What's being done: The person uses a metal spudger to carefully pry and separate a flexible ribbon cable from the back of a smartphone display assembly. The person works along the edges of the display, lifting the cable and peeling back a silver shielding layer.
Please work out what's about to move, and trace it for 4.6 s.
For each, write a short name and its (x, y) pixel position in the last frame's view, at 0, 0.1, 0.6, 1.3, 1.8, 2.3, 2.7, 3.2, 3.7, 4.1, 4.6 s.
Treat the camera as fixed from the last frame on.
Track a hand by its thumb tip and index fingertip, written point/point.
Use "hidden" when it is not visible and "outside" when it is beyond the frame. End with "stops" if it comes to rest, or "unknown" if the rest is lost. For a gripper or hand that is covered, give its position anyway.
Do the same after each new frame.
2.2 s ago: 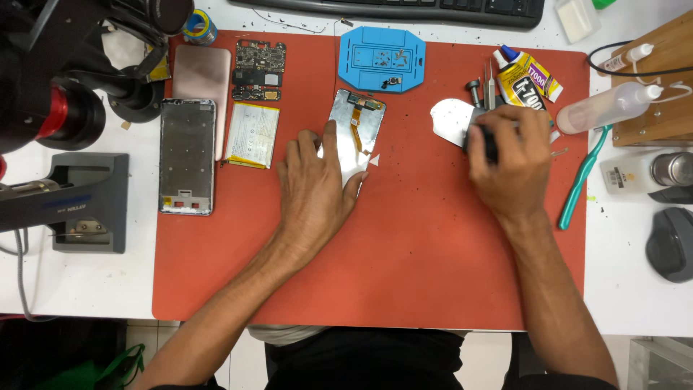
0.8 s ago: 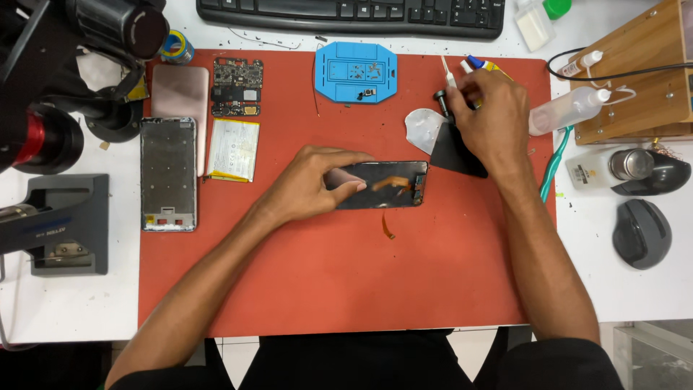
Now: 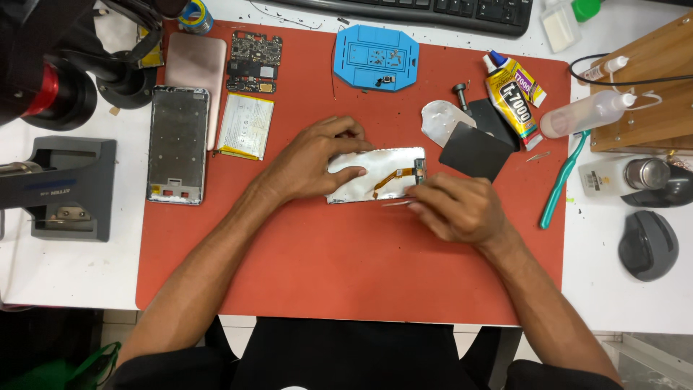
metal tweezers: (424, 200) (407, 211) (394, 200) (392, 197) (392, 201) (392, 203) (390, 200) stops
left hand: (365, 170)/(371, 152) (356, 186)/(370, 157) (332, 196)/(360, 173) (335, 198)/(358, 175) (336, 196)/(356, 176) (335, 196)/(357, 176) (334, 196)/(356, 176) (333, 197)/(353, 184) (335, 197)/(352, 186) (340, 194)/(351, 185) (340, 193)/(356, 176)
right hand: (409, 203)/(412, 191) (393, 213)/(394, 205) (368, 198)/(368, 198) (375, 198)/(370, 202) (378, 201)/(372, 204) (378, 201)/(381, 201) (379, 200)/(377, 200) (387, 199)/(385, 204) (375, 198)/(382, 190) stops

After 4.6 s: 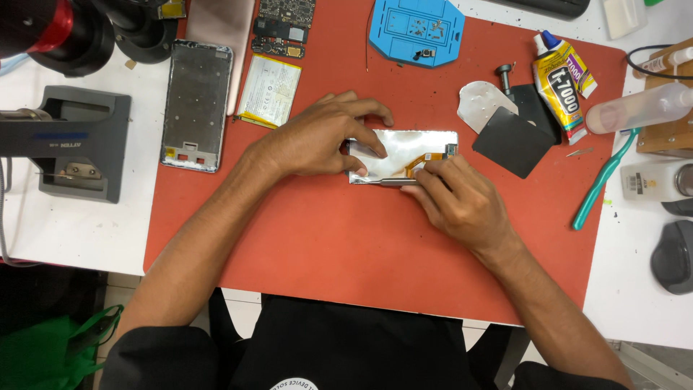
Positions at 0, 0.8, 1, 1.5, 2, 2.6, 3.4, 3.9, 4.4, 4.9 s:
left hand: (364, 174)/(384, 157) (364, 175)/(383, 155) (364, 175)/(383, 156) (364, 174)/(384, 156) (364, 174)/(384, 156) (363, 174)/(386, 152) (361, 179)/(386, 153) (361, 179)/(386, 153) (360, 179)/(386, 152) (346, 182)/(383, 155)
right hand: (407, 181)/(416, 176) (407, 181)/(412, 179) (411, 186)/(412, 185) (403, 184)/(411, 181) (404, 184)/(410, 182) (398, 188)/(410, 179) (409, 185)/(407, 184) (404, 185)/(407, 184) (391, 192)/(394, 184) (405, 188)/(401, 185)

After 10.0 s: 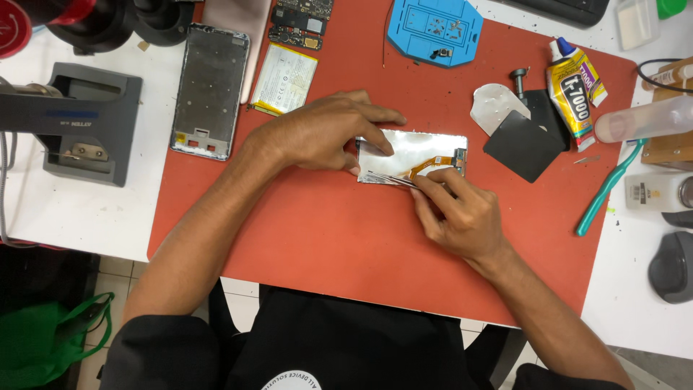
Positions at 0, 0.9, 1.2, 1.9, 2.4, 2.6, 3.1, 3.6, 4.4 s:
metal tweezers: (431, 190) (465, 191) (478, 200) (495, 170) (425, 189) stops
left hand: (354, 171)/(387, 155) (410, 177)/(411, 179) (421, 194)/(414, 195) (402, 93)/(389, 97) (398, 132)/(392, 109) (366, 177)/(390, 127) (357, 179)/(387, 131) stops
right hand: (417, 186)/(413, 183) (436, 183)/(435, 175) (435, 195)/(447, 196) (476, 159)/(469, 135) (398, 179)/(394, 181) (404, 175)/(394, 178) (401, 178)/(392, 181) (409, 182)/(387, 179) (397, 186)/(401, 174)

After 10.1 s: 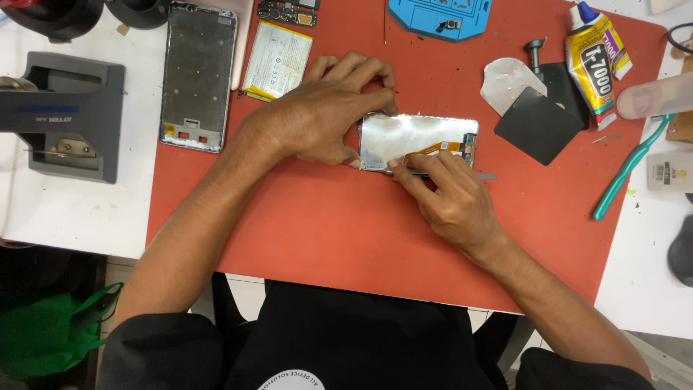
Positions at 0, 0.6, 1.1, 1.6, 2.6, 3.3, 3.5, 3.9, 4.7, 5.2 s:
right hand: (410, 167)/(392, 160) (403, 168)/(391, 159) (411, 171)/(390, 168) (413, 169)/(394, 164) (426, 169)/(394, 166) (398, 174)/(392, 165) (405, 173)/(398, 171) (408, 167)/(398, 165) stops

